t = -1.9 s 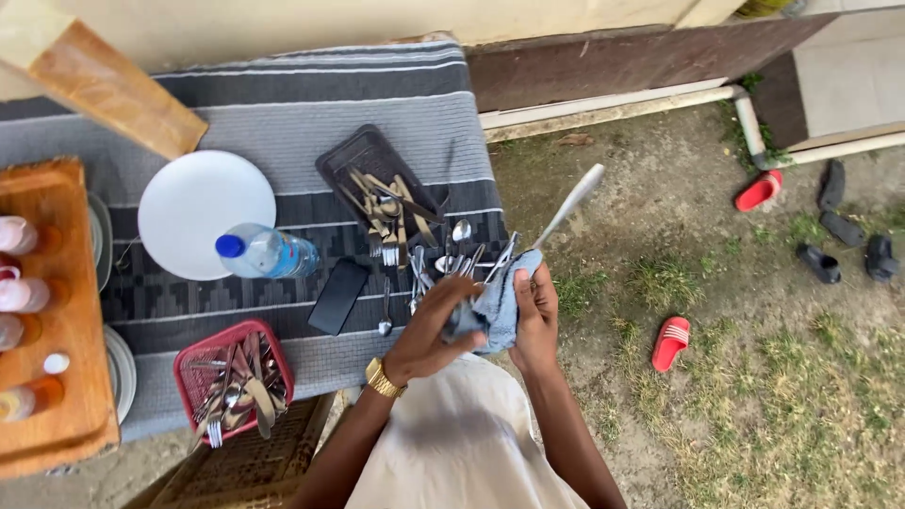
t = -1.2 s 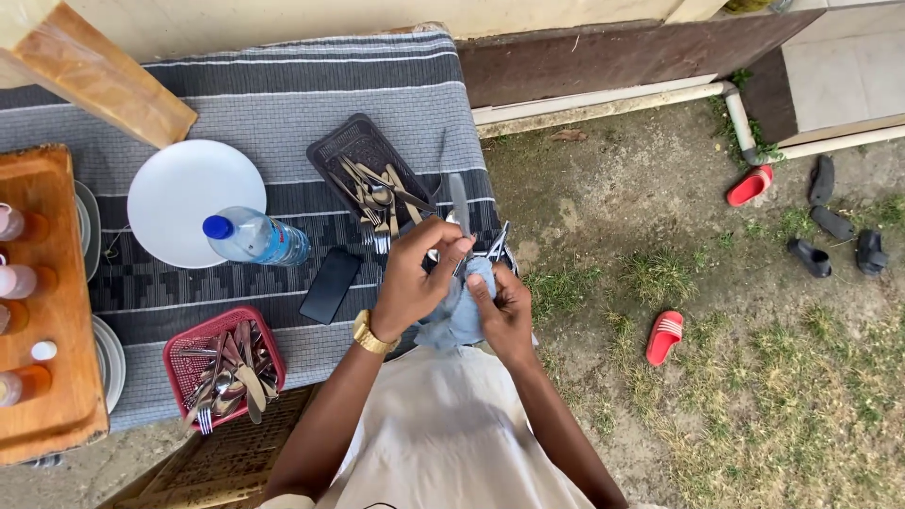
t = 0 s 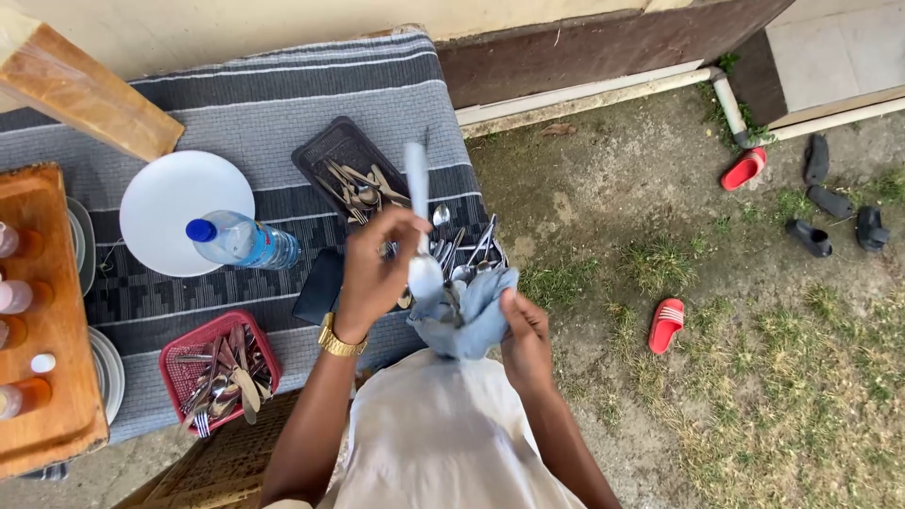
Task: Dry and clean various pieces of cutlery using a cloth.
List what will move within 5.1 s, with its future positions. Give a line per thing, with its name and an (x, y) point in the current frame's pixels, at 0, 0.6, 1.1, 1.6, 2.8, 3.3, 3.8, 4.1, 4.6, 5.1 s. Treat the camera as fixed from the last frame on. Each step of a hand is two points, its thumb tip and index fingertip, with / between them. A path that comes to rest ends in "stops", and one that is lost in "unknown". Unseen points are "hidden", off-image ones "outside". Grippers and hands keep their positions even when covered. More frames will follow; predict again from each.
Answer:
blue-grey cloth: (467, 317) (493, 299) (468, 295) (510, 289) (477, 287) (455, 279) (474, 272) (432, 250) (473, 283) (461, 283)
silver spoon: (421, 233) (513, 262) (503, 262) (437, 284) hidden hidden hidden hidden hidden hidden
silver spoon with wide handle: hidden hidden hidden hidden (408, 256) (470, 241) (519, 209) (498, 214) (443, 242) (422, 241)
left hand: (405, 223)/(413, 222) (480, 303)/(458, 306) (471, 309)/(453, 319) (416, 312)/(414, 328) (407, 287)/(413, 288) (452, 303)/(455, 279) (444, 275)/(441, 274) (453, 279)/(451, 267) (453, 255)/(452, 247) (431, 249)/(429, 246)
right hand: (509, 297)/(491, 300) (503, 276)/(495, 273) (499, 275)/(490, 273) (610, 244)/(589, 241) (530, 274)/(510, 259) (452, 273)/(454, 250) (496, 237)/(481, 245) (487, 253)/(480, 274) (460, 280)/(460, 285) (452, 280)/(451, 286)

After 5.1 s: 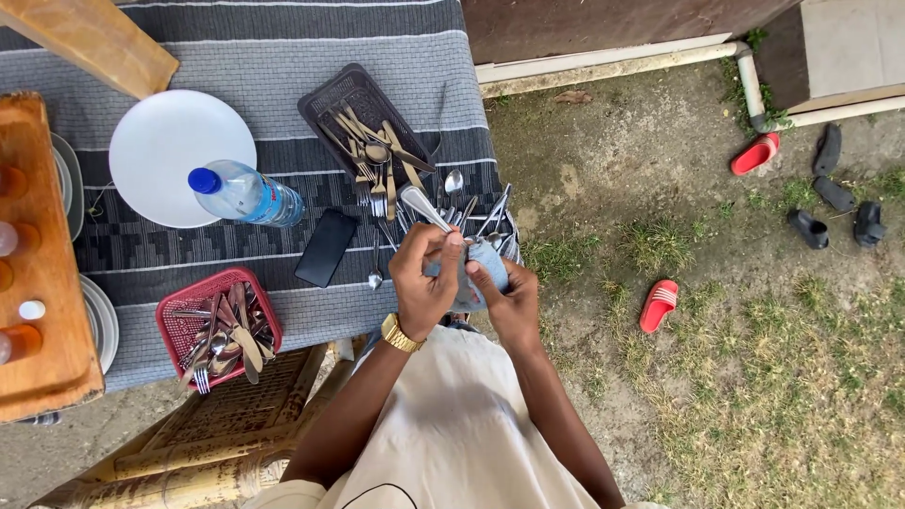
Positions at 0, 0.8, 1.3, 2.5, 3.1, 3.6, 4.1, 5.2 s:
blue-grey cloth: (481, 271) (457, 287) (470, 278) (488, 271) (482, 287) (526, 274) (491, 291) (511, 283)
silver spoon with wide handle: (444, 226) (473, 229) (501, 227) (488, 284) (369, 170) hidden hidden hidden
silver tablespoon: hidden hidden hidden hidden hidden hidden (398, 237) (425, 243)
left hand: (456, 237)/(453, 233) (466, 246)/(464, 237) (466, 275)/(453, 278) (447, 316)/(434, 331) (374, 186)/(381, 203) (490, 290)/(499, 267) (480, 246)/(467, 252) (429, 272)/(431, 279)
right hand: (472, 267)/(470, 274) (457, 275)/(456, 287) (478, 261)/(465, 260) (558, 248)/(538, 241) (543, 287)/(522, 288) (605, 255)/(583, 254) (532, 280)/(506, 271) (541, 285)/(512, 271)

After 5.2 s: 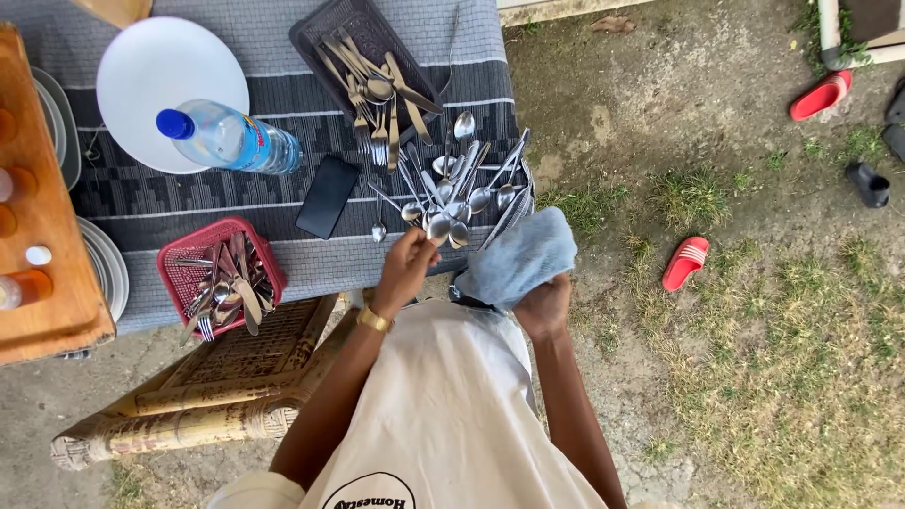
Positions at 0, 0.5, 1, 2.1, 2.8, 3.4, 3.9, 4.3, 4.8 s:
blue-grey cloth: (520, 259) (480, 245) (461, 266) (463, 285) (551, 226) (538, 224) (547, 254) (525, 287) (513, 284)
silver tablespoon: (431, 209) (507, 197) (440, 197) (375, 149) (505, 234) (501, 249) (391, 123) hidden hidden
shiny silver spoon: (460, 140) (460, 140) (460, 140) (460, 140) (460, 140) (460, 140) (460, 140) (460, 140) (474, 126)
left hand: (434, 242)/(436, 249) (456, 274)/(441, 277) (444, 206)/(453, 208) (375, 144)/(386, 135) (482, 259)/(478, 277) (474, 267)/(463, 286) (392, 140)/(403, 168) (428, 149)/(435, 165) (496, 136)/(494, 114)
right hand: (553, 264)/(524, 246) (484, 249)/(482, 238) (459, 268)/(456, 259) (474, 291)/(475, 279) (574, 215)/(576, 197) (560, 210)/(574, 197) (575, 248)/(578, 228) (567, 296)/(567, 283) (552, 296)/(552, 288)

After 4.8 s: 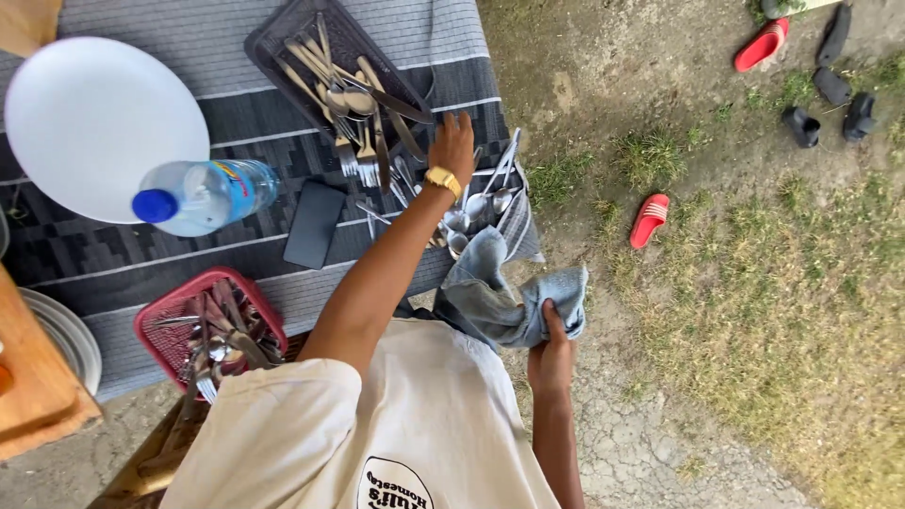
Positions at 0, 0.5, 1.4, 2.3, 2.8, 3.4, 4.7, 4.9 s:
blue-grey cloth: (509, 297) (530, 287) (509, 241) (546, 239) (557, 220) (475, 262) (475, 288) (478, 286)
shiny silver spoon: (456, 154) (474, 130) (502, 286) (482, 289) (492, 285) (494, 269) (290, 140) (308, 123)
left hand: (467, 136)/(462, 112) (462, 119)/(466, 117) (496, 286)/(493, 307) (474, 292)/(478, 293) (472, 295)/(471, 313) (482, 278)/(482, 295) (272, 168)/(262, 170) (288, 149)/(286, 148)
right hand: (552, 306)/(549, 295) (575, 287)/(570, 270) (507, 244)/(518, 223) (540, 240)/(554, 196) (576, 200)/(589, 183) (502, 262)/(506, 249) (513, 290)/(507, 288) (530, 284)/(523, 277)

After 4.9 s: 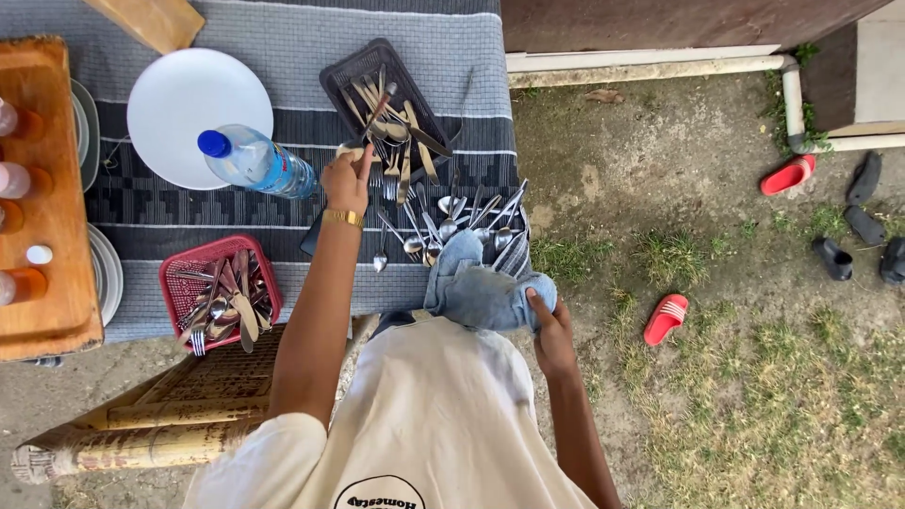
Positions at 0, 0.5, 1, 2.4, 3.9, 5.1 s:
blue-grey cloth: (485, 290) (507, 298) (508, 289) (470, 271) (487, 253) (524, 286)
shiny silver spoon: (369, 126) (397, 130) stops
small silver teaspoon: (382, 247) (383, 252) (384, 256) (457, 230) (550, 224) (383, 88)
left hand: (348, 148)/(347, 148) (414, 235)/(402, 233) (394, 259)/(385, 259) (458, 227)/(456, 221) (501, 275)/(475, 281) (424, 227)/(415, 231)
right hand: (534, 295)/(528, 291) (566, 310)/(562, 303) (577, 297)/(562, 285) (457, 267)/(465, 267) (513, 245)/(513, 240) (585, 296)/(583, 289)

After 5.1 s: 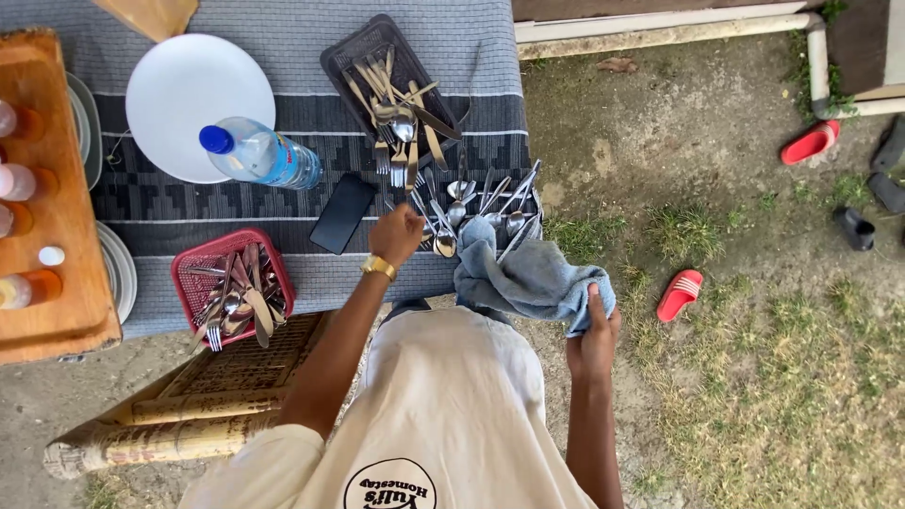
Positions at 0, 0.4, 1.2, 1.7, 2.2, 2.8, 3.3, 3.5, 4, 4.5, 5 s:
blue-grey cloth: (530, 279) (524, 279) (478, 234) (477, 276) (473, 287) (490, 264) (484, 294) (490, 290) (518, 295) (496, 283) (454, 262)
slim silver spoon: hidden (406, 224) (520, 192) (478, 213) (411, 185) (472, 240) (427, 206) (446, 160) (447, 81) stops
small silver fork: hidden (397, 243) (397, 243) (397, 243) (397, 243) (397, 243) (397, 243) (397, 243) (397, 243) (403, 222) (396, 254)
left hand: (427, 216)/(418, 220) (411, 235)/(407, 242) (473, 268)/(470, 262) (482, 227)/(486, 216) (413, 183)/(413, 184) (471, 226)/(479, 229) (416, 189)/(423, 194) (445, 139)/(444, 143) (459, 95)/(458, 97) (420, 246)/(418, 257) (445, 286)/(445, 280)
right hand: (594, 289)/(591, 281) (590, 285)/(581, 280) (499, 247)/(508, 228) (472, 269)/(487, 256) (483, 282)/(492, 278) (499, 265)/(499, 248) (523, 282)/(511, 275) (538, 283)/(523, 277) (571, 307)/(557, 297) (539, 284)/(530, 275) (456, 264)/(461, 253)

